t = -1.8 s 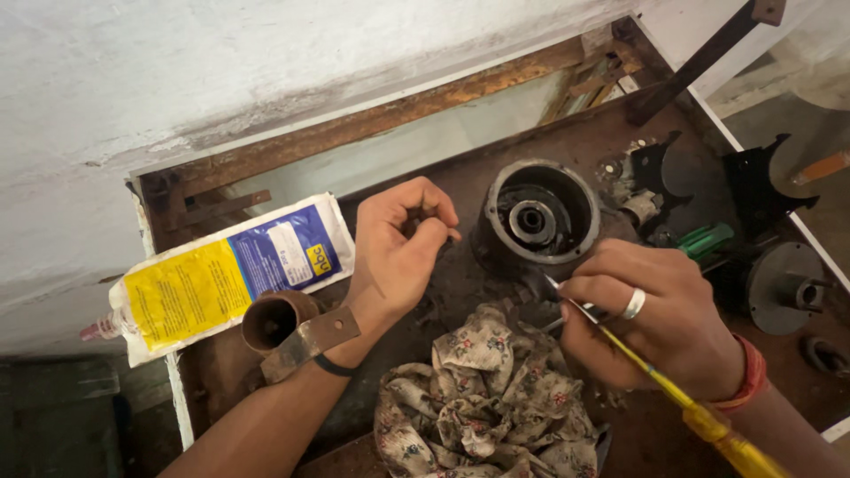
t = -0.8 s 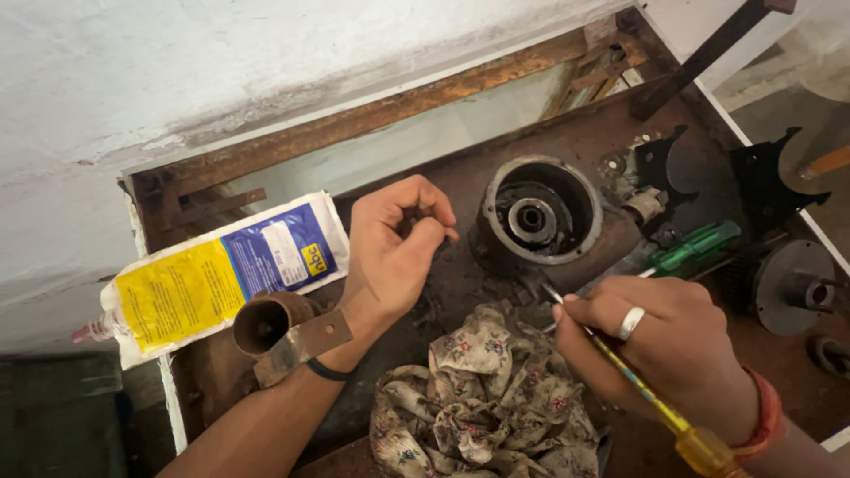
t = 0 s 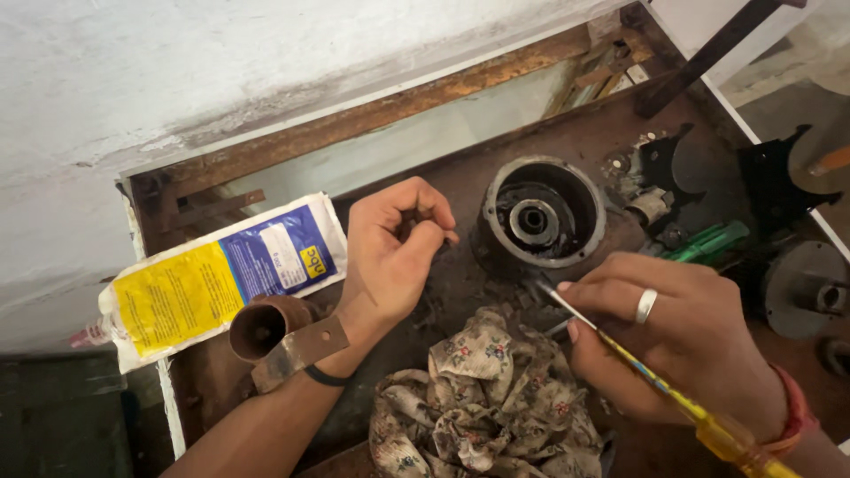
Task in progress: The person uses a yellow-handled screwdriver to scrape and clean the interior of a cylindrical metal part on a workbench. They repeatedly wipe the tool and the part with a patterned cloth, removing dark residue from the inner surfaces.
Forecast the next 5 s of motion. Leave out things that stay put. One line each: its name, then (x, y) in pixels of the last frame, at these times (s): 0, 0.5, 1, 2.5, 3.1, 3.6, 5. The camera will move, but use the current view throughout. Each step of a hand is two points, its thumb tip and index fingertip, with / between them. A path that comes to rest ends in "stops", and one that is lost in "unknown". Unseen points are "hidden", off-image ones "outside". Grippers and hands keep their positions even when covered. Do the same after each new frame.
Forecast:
yellow-handled screwdriver: (707, 424) (690, 417) (752, 286) (581, 254) (666, 224) (608, 272) (623, 276)
right hand: (580, 321)/(571, 302) (564, 309)/(569, 302) (576, 284)/(575, 281) (498, 275)/(519, 272) (562, 268)/(572, 265) (535, 285)/(552, 279) (538, 280)/(556, 279)

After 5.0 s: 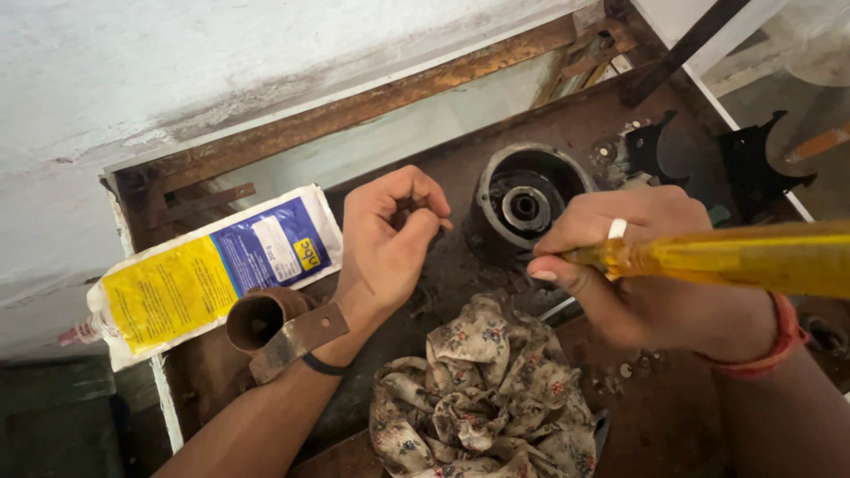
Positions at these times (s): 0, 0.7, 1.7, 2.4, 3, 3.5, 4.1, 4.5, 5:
yellow-handled screwdriver: (616, 258) (655, 194) (628, 178) (633, 177) (628, 152) (625, 156) (625, 147) (527, 351) (505, 438)
floral patterned cloth: (482, 396) (482, 396) (482, 396) (482, 396) (482, 396) (482, 396) (482, 396) (482, 396) (449, 425)
left hand: (427, 214)/(440, 217) (427, 216)/(442, 217) (426, 215)/(440, 218) (423, 210)/(436, 212) (384, 190)/(393, 193) (389, 192)/(399, 198) (395, 192)/(405, 196) (410, 206)/(417, 201) (419, 204)/(427, 204)
right hand: (534, 264)/(552, 263) (560, 266)/(562, 247) (545, 244)/(563, 244) (553, 244)/(558, 236) (548, 236)/(564, 242) (544, 241)/(564, 242) (554, 227)/(563, 229) (613, 366)/(604, 366) (486, 413)/(486, 332)

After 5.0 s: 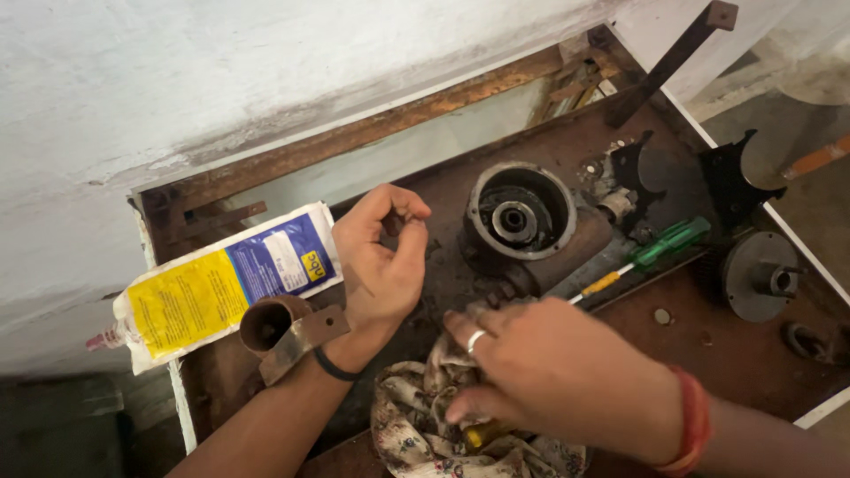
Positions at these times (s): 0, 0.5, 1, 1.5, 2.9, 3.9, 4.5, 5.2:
yellow-handled screwdriver: (489, 430) (648, 452) stops
floral patterned cloth: (438, 418) (565, 350) (543, 348) (552, 359) (552, 342) (474, 397) (455, 374) (465, 392)
left hand: (414, 216)/(421, 216) (420, 218)/(425, 215) (421, 219)/(426, 217) (429, 221)/(434, 222) (427, 221)/(431, 220) (427, 222)/(434, 220) (433, 229)/(438, 221) (425, 225)/(433, 217)
right hand: (473, 408)/(475, 334) (607, 233)/(629, 214) (593, 313)/(592, 278) (605, 294)/(602, 264) (583, 293)/(589, 235) (596, 394)/(569, 335) (632, 367)/(564, 186) (577, 399)/(574, 331)

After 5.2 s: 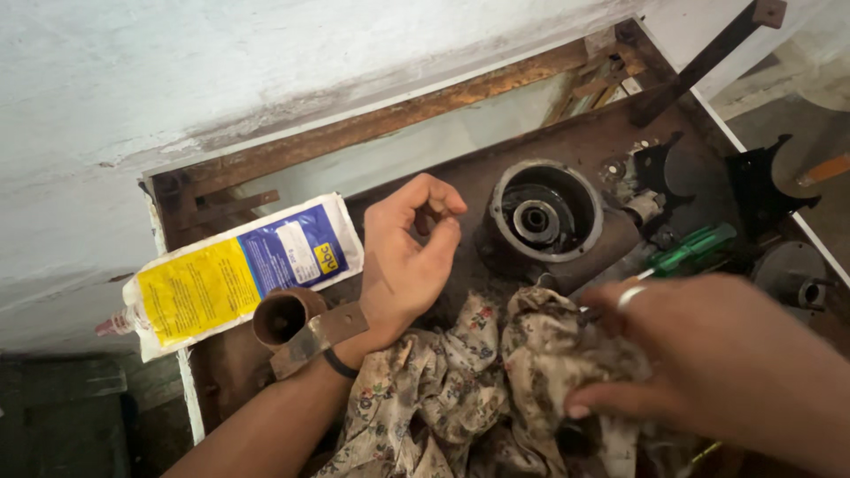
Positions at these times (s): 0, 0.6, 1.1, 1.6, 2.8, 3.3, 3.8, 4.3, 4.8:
floral patterned cloth: (485, 392) (446, 379) (497, 403) (577, 278) (563, 303) (590, 306) (598, 307) (595, 299) (594, 299)
left hand: (449, 218)/(458, 210) (450, 220)/(459, 212) (449, 221)/(458, 213) (448, 216)/(457, 208) (394, 192)/(396, 176) (403, 193)/(401, 179) (406, 195)/(404, 181) (412, 196)/(409, 182) (420, 197)/(418, 183)
right hand: (601, 403)/(597, 332) (441, 476)/(380, 430) (554, 441)/(540, 415) (581, 246)/(596, 180) (591, 301)/(604, 240) (620, 303)/(635, 243) (618, 304)/(644, 266) (615, 304)/(637, 260) (612, 286)/(637, 245)

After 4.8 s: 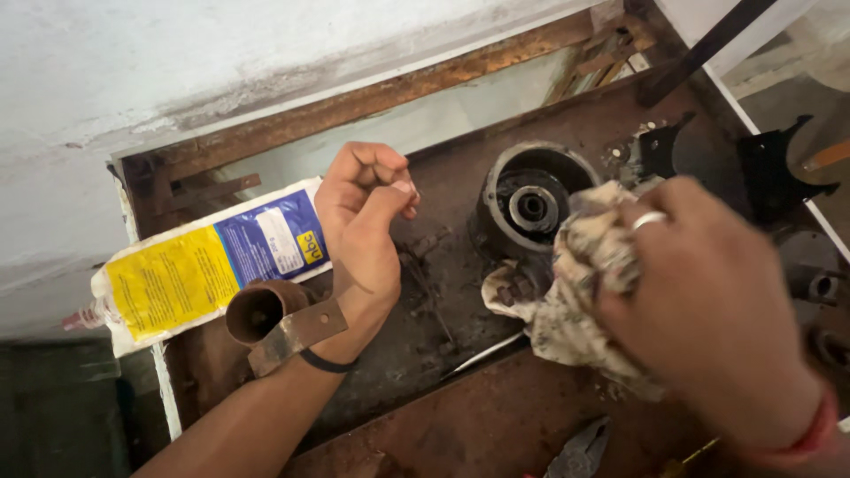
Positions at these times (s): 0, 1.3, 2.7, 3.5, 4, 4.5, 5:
yellow-handled screwdriver: (673, 469) (673, 469) (673, 469) (673, 469) (691, 473) (702, 476) outside
floral patterned cloth: (584, 289) (442, 332) (574, 439) (475, 403) (494, 398) stops
left hand: (398, 182)/(395, 167) (541, 398)/(526, 336) (560, 465)/(581, 411) (474, 212)/(467, 176) (439, 207)/(456, 172) stops
right hand: (603, 277)/(630, 233) (487, 401)/(465, 360) (821, 179)/(787, 190) (549, 436)/(520, 360) (675, 461)/(676, 449) outside/(685, 476) (687, 477)/(682, 467)

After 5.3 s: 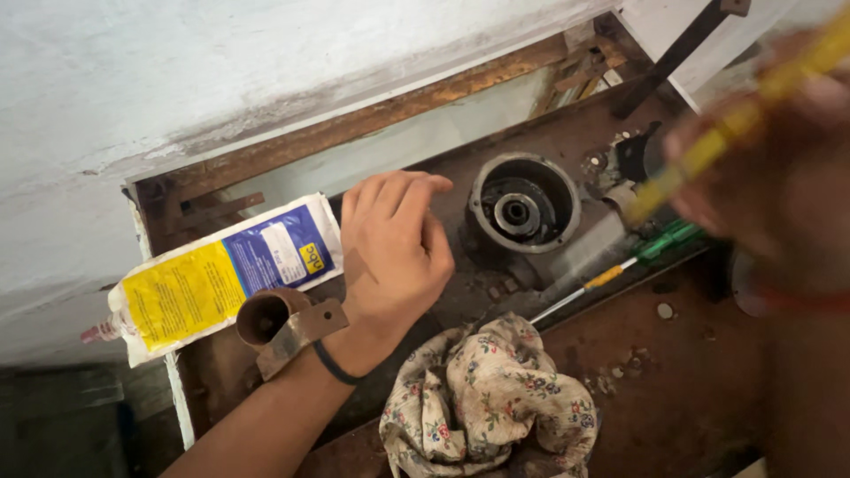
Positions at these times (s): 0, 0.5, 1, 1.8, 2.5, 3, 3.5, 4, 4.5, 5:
yellow-handled screwdriver: (770, 90) (773, 105) (762, 116) (728, 90) (731, 85) (703, 90) (741, 80) (736, 79) (709, 84) (734, 89)
left hand: (424, 215)/(444, 185) (425, 210)/(443, 186) (426, 209)/(443, 189) (425, 209)/(445, 190) (428, 210)/(445, 191) (427, 209)/(444, 191) (425, 208)/(442, 189) (427, 209)/(442, 189) (419, 210)/(430, 195) (410, 206)/(415, 210)
right hand: (724, 146)/(677, 159) (774, 138)/(761, 104) (686, 136)/(677, 140) (635, 151)/(629, 165) (621, 149)/(630, 162) (609, 153)/(622, 165) (622, 154)/(630, 181) (622, 152)/(630, 177) (615, 152)/(620, 171) (620, 149)/(629, 163)

